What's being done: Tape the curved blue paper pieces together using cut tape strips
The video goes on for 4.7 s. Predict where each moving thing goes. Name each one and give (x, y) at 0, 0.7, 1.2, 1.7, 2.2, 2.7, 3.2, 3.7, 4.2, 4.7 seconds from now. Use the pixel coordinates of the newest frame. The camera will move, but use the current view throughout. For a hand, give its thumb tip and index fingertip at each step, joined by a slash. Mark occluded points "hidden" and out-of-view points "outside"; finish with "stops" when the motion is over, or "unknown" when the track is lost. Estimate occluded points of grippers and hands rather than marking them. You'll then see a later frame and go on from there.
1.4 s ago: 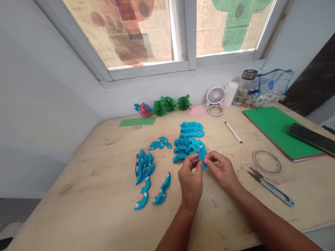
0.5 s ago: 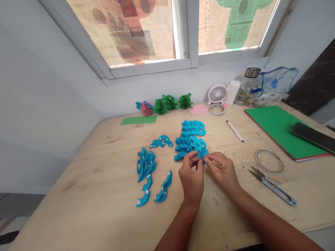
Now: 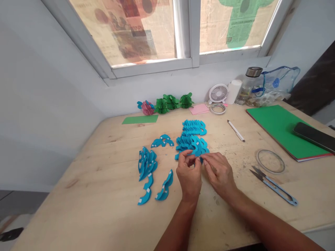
curved blue paper piece: (198, 152) (199, 152) (203, 152) (204, 153) (208, 150) (218, 155) (225, 164) stops
roll of white tape: (271, 161) (271, 161) (271, 161) (271, 161) (271, 161) (269, 160) (268, 159) (233, 177) (237, 192) (236, 206)
left hand: (198, 158)/(193, 152) (200, 158)/(194, 153) (204, 158)/(197, 154) (204, 159)/(200, 154) (208, 161)/(207, 158) (214, 166)/(215, 163) (218, 173)/(223, 173) (229, 172)/(228, 159) (229, 180)/(239, 172) (239, 180)/(246, 184)
right hand: (206, 162)/(198, 159) (206, 160)/(199, 158) (210, 156)/(205, 153) (207, 156)/(206, 160) (212, 150)/(210, 156) (254, 149)/(248, 147) (268, 166)/(267, 170) (232, 191)/(230, 194) (264, 181)/(247, 180) (245, 201)/(237, 197)

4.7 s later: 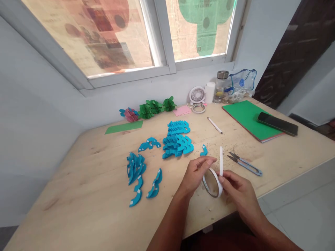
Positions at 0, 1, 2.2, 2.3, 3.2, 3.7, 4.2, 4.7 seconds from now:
roll of white tape: (212, 182) (209, 195) (215, 180) (216, 180) (218, 179) stops
blue-handled thread snips: (246, 165) (244, 167) (229, 176) (228, 175) (230, 177) (227, 175) stops
left hand: (213, 162)/(219, 164) (216, 174)/(215, 182) (217, 181)/(215, 193) (217, 181)/(215, 193) (219, 181)/(218, 193) stops
right hand: (218, 177)/(214, 177) (244, 166)/(241, 166) (230, 172)/(222, 185) (229, 172)/(223, 185) (229, 173)/(227, 187) (228, 173)/(224, 187) (226, 176)/(235, 195) (226, 177)/(222, 189)

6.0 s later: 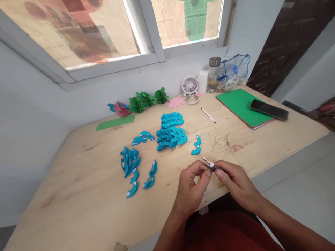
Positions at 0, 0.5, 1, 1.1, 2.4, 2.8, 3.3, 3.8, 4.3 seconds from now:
left hand: (211, 170)/(212, 178) (209, 172)/(210, 179) (209, 173)/(208, 182) (209, 172)/(208, 181) (205, 169)/(205, 177) (206, 169)/(205, 177) (205, 168)/(206, 173) (206, 169)/(207, 174) (208, 169)/(208, 176)
right hand: (215, 171)/(211, 177) (213, 172)/(211, 180) (214, 172)/(210, 182) (214, 172)/(210, 182) (213, 174)/(208, 177) (213, 171)/(210, 180) (214, 172)/(210, 173) (213, 174)/(209, 176) (216, 171)/(214, 169)

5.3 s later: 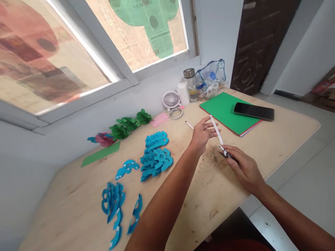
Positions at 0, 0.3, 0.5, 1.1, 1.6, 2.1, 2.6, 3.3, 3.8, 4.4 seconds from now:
curved blue paper piece: (182, 169) (182, 169) (182, 169) (182, 169) (182, 169) (182, 169) (182, 169) (182, 169) (182, 169) (177, 188)
roll of white tape: (220, 141) (222, 139) (225, 139) (230, 148) stops
blue-handled thread snips: (227, 154) (231, 144) (236, 144) (237, 141) (226, 162) (183, 205) (190, 207) (214, 179) (214, 170) (213, 168)
left hand: (215, 131)/(213, 116) (217, 129)/(215, 114) (209, 128)/(216, 118) (200, 139)/(206, 137) (183, 187)/(187, 184) (161, 207)/(166, 204) (165, 201)/(169, 205) (176, 184)/(172, 171) (179, 183)/(180, 164) (181, 203)/(171, 182)
right hand: (226, 159)/(220, 151) (230, 146)/(225, 143) (233, 146)/(229, 149) (237, 142)/(231, 146) (225, 170)/(225, 163) (180, 217)/(182, 205) (187, 218)/(188, 206) (211, 185)/(210, 176) (212, 175)/(212, 167) (210, 172)/(211, 163)

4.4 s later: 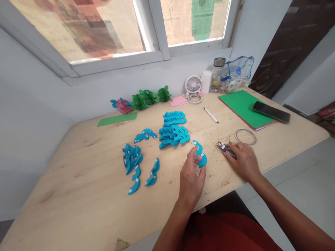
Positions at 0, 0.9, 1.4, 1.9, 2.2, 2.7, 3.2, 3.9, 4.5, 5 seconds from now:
curved blue paper piece: (200, 154) (220, 163) (217, 165) (208, 158) (208, 156) (205, 154) (204, 151) (207, 151) (202, 152) (203, 151)
small white tape piece: hidden hidden (213, 157) (204, 153) (193, 155) (189, 155) (190, 156) (190, 156) (184, 157) (183, 156)
left hand: (201, 168)/(197, 148) (217, 180)/(221, 160) (214, 180)/(213, 158) (207, 175)/(204, 155) (205, 173)/(192, 157) (201, 168)/(189, 156) (200, 167)/(189, 157) (203, 169)/(189, 158) (196, 167)/(183, 159) (198, 167)/(183, 157)
right hand: (225, 152)/(225, 146) (223, 159)/(220, 161) (223, 156)/(223, 161) (212, 170)/(211, 173) (211, 168)/(211, 170) (206, 169)/(205, 171) (204, 166)/(204, 169) (207, 168)/(208, 171) (205, 170)/(197, 170) (205, 166)/(205, 162)

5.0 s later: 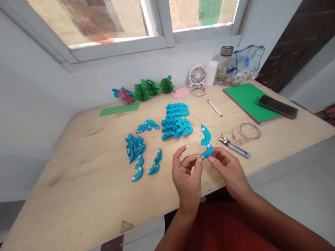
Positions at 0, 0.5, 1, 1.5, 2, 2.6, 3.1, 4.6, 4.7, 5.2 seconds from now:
curved blue paper piece: (207, 143) (211, 144) (207, 144) (209, 145) (207, 146) (212, 148) (206, 152) (217, 172) (211, 168) (207, 167)
left hand: (201, 158)/(186, 148) (202, 159)/(190, 147) (200, 158)/(188, 146) (202, 158)/(191, 146) (202, 160)/(190, 150) (210, 164)/(200, 145) (201, 158)/(189, 147) (221, 168)/(211, 151) (215, 165)/(207, 150) (208, 158)/(205, 155)
right hand: (209, 157)/(208, 154) (206, 156)/(206, 160) (204, 156)/(205, 160) (204, 156)/(206, 161) (203, 159)/(204, 163) (211, 155)/(213, 161) (208, 159)/(214, 169) (225, 145)/(222, 147) (225, 144)/(223, 147) (209, 156)/(209, 160)

